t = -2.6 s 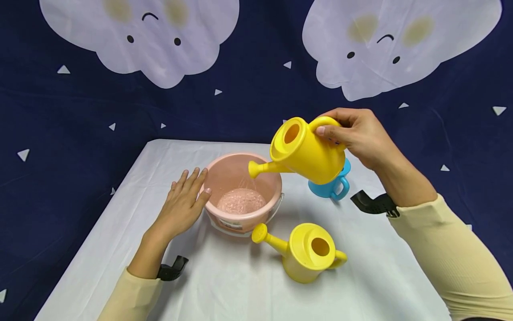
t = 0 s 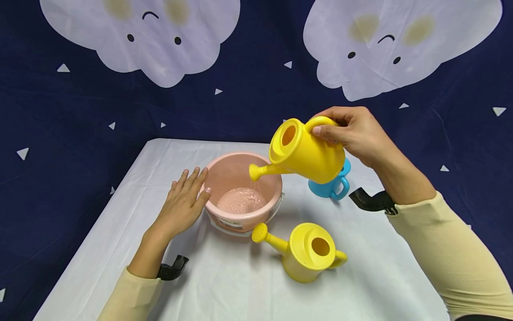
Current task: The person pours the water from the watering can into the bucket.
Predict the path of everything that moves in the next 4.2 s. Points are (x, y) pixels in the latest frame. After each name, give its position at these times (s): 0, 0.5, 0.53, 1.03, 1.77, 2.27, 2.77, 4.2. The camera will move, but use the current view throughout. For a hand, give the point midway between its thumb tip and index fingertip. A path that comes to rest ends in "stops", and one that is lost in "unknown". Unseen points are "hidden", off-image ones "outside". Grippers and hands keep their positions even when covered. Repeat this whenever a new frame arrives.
right hand: (313, 127) (311, 126) (311, 127) (309, 128) (305, 126) (303, 126) (299, 125) (295, 125)

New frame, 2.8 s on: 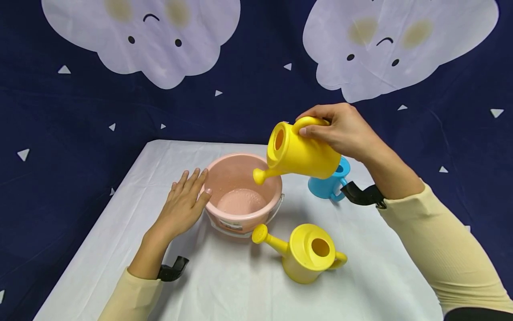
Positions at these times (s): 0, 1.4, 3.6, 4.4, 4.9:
yellow watering can: (305, 152) (304, 151) (317, 149) (323, 154) (324, 157)
right hand: (299, 127) (295, 126) (325, 123) (341, 129) (346, 136)

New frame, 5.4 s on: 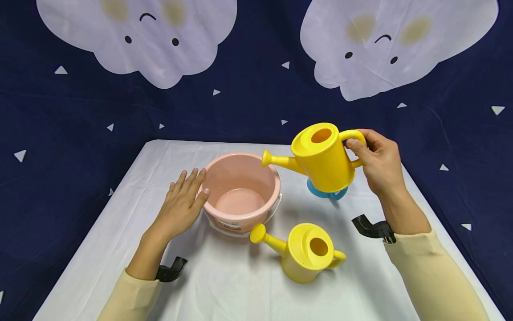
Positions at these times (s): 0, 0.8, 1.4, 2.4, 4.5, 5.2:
yellow watering can: (325, 159) (330, 163) (336, 169) (338, 175) (330, 191) (329, 199)
right hand: (348, 137) (359, 146) (368, 154) (369, 168) (358, 196) (355, 205)

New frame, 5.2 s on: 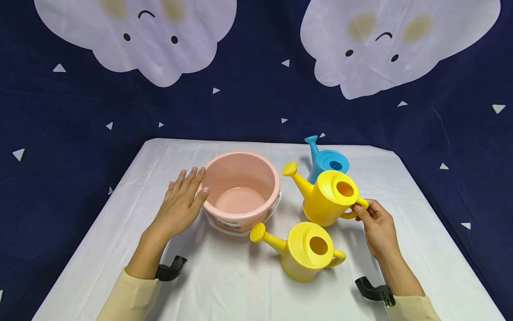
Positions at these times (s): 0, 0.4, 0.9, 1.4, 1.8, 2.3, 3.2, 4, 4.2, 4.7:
yellow watering can: (329, 198) (327, 202) (326, 203) (325, 204) (324, 205) stops
right hand: (356, 205) (353, 207) (351, 209) (349, 212) (348, 213) (345, 216) (345, 215) (356, 199) (356, 194) (354, 188)

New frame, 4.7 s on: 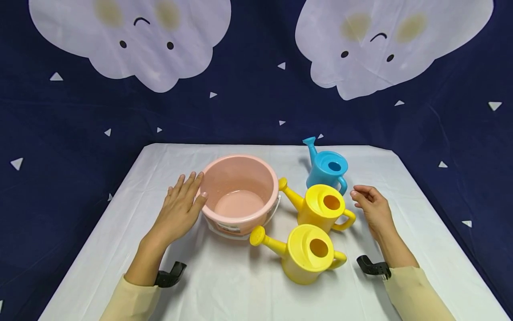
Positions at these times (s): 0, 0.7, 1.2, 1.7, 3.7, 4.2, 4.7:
right hand: (353, 189) (348, 184) (344, 184) (340, 183) (346, 184) (351, 183) (355, 182)

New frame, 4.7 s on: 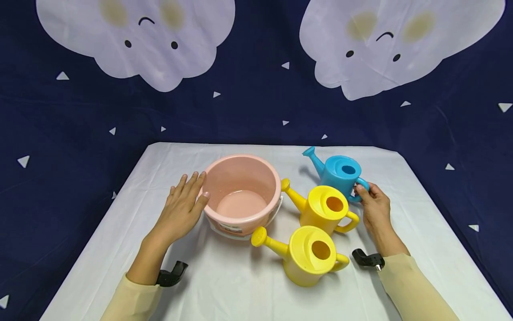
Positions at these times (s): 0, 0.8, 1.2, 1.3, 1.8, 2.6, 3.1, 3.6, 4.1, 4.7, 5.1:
blue watering can: (340, 176) (350, 174) (354, 171) (354, 170) (357, 166) (359, 161) (358, 163) (354, 164) (350, 166) (343, 169) (339, 170)
right hand: (359, 183) (373, 177) (378, 174) (378, 173) (382, 169) (388, 163) (387, 163) (385, 163) (382, 164) (376, 165) (372, 166)

